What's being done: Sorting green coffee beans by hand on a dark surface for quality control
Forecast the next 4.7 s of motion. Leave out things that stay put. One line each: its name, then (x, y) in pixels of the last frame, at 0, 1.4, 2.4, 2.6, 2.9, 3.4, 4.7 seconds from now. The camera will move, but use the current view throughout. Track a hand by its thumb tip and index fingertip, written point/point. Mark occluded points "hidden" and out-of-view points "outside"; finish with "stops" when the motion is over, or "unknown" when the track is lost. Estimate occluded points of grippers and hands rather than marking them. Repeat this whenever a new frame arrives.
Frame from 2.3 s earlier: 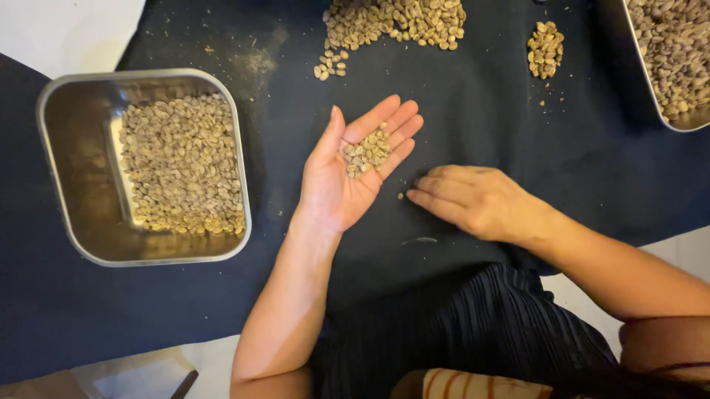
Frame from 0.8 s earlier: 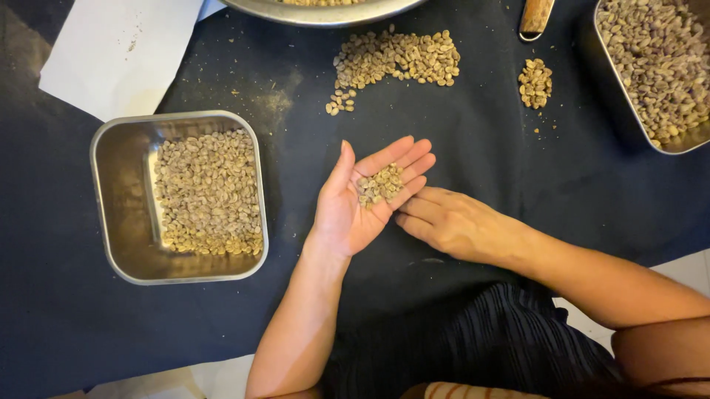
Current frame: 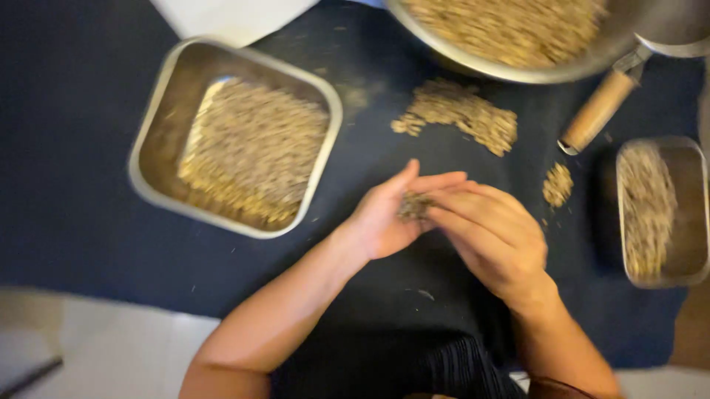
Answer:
handful of green coffee beans: (415, 206) (286, 140) hidden hidden hidden hidden hidden
left hand: (416, 159)/(465, 175) (255, 111)/(288, 86) (260, 119)/(268, 125) (223, 94)/(241, 107) (241, 118)/(256, 124) (332, 155)/(345, 141) (441, 178)/(451, 162)
right hand: (439, 226)/(430, 214) (455, 213)/(452, 205) (453, 211)/(450, 202) (457, 212)/(453, 203) (456, 211)/(451, 203) (499, 177)/(499, 157) (466, 190)/(467, 186)

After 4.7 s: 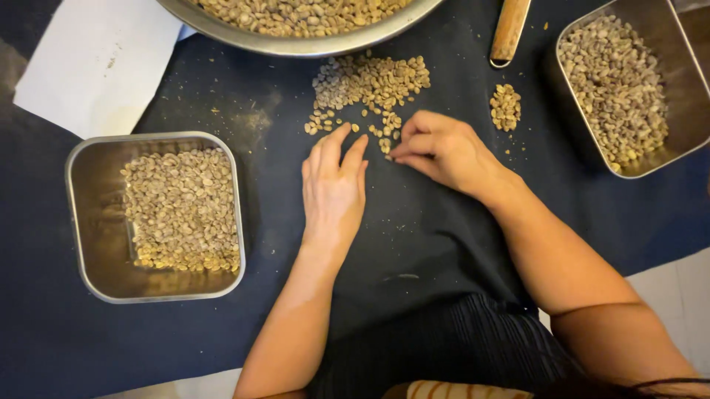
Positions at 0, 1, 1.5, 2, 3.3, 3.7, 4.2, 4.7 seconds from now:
left hand: (364, 160)/(365, 141) (361, 177)/(361, 138) (363, 175)/(355, 131) (373, 177)/(371, 176) (365, 189)/(367, 182) (379, 188)/(375, 187) (379, 178)/(386, 173) (373, 192)/(375, 188)
right hand: (398, 160)/(395, 155) (403, 152)/(402, 143) (401, 168)/(398, 164) (406, 176)/(403, 167) (379, 179)/(386, 175) (391, 175)/(396, 172) (406, 173)/(400, 167) (385, 196)/(380, 198)

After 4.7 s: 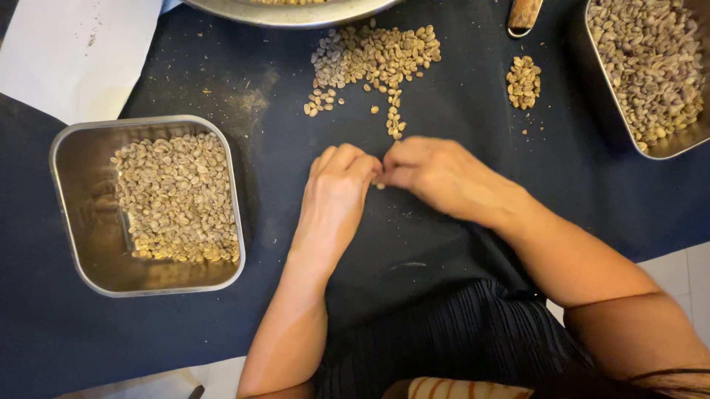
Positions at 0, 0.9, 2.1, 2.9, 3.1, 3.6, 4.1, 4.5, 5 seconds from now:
left hand: (377, 178)/(379, 173) (386, 196)/(388, 198) (370, 165)/(378, 149) (379, 170)/(374, 169) (381, 166)/(375, 166) (389, 162)/(389, 164) (390, 164)/(393, 163) (371, 162)/(364, 161) (388, 188)/(384, 188)
right hand: (390, 181)/(384, 184) (394, 154)/(391, 149) (407, 157)/(408, 159) (413, 151)/(410, 148) (411, 147)/(407, 146) (388, 168)/(382, 155) (388, 172)/(386, 168) (405, 154)/(399, 139) (394, 168)/(392, 163)

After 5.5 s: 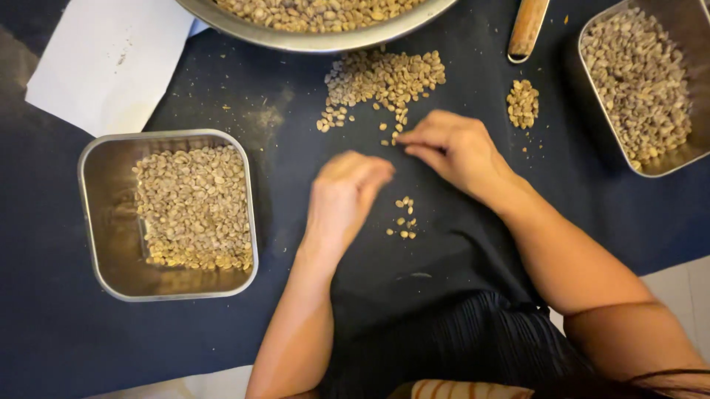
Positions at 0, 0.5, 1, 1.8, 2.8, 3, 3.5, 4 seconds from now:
single green coffee bean: hidden (398, 152) (401, 171) (401, 174) (401, 181) stops
left hand: (392, 174)/(392, 174) (393, 151)/(390, 149) (400, 178)/(392, 163) (397, 170)/(399, 164) (398, 178)/(398, 175) (398, 180)/(396, 178) (407, 179)/(408, 180) (406, 178)/(407, 178)
right hand: (403, 150)/(398, 144) (406, 158)/(403, 152) (402, 176)/(398, 167) (401, 177)/(401, 171) (401, 188)/(397, 181) (401, 185)/(400, 182) (407, 184)/(408, 182) (407, 186)/(407, 183)

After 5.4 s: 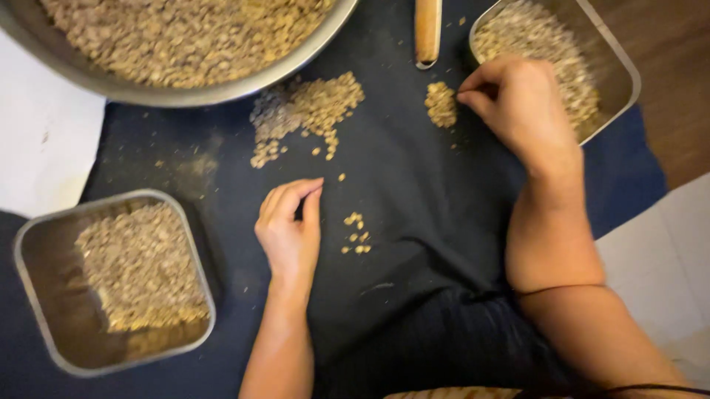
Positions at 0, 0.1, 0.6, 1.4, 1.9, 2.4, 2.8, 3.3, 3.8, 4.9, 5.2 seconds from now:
single green coffee bean: (316, 152) (316, 152) (316, 152) (326, 173) (327, 178) (327, 177) (327, 177) (329, 178) hidden hidden hidden
left hand: (315, 188)/(321, 184) (314, 186)/(319, 185) (310, 170)/(314, 162) (320, 176)/(321, 176) (323, 181)/(322, 179) (321, 180)/(323, 171) (320, 180)/(322, 173) (325, 183)/(325, 175) (336, 195)/(336, 195) (301, 175)/(309, 165) (315, 174)/(312, 155)
right hand: (467, 99)/(463, 93) (468, 98)/(463, 93) (352, 185)/(345, 176) (346, 184)/(342, 180) (347, 177)/(344, 173) (356, 182)/(351, 169) (358, 183)/(352, 169) (343, 182)/(340, 180) (341, 157)/(330, 148) (345, 142)/(341, 139) (353, 141)/(347, 138)

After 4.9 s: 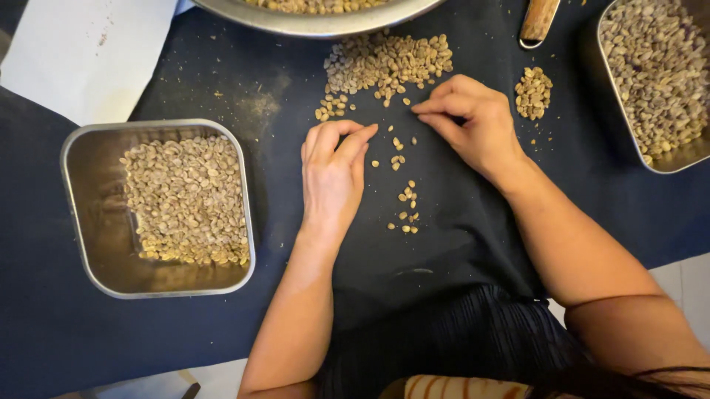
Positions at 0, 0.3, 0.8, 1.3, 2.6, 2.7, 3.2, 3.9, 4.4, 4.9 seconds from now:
left hand: (364, 141)/(376, 131) (378, 142)/(382, 122) (392, 150)/(390, 138) (399, 156)/(399, 156) (371, 145)/(371, 125) (378, 142)/(377, 122) (380, 149)/(380, 136) (376, 154)/(378, 146) (380, 163)/(378, 158) (386, 176)/(386, 166)
right hand: (417, 115)/(416, 111) (424, 117)/(420, 111) (418, 133)/(420, 129) (410, 145)/(417, 140) (421, 144)/(417, 125) (414, 143)/(410, 126) (417, 138)/(412, 122) (404, 140)/(398, 126) (400, 150)/(392, 144) (407, 162)/(400, 156)

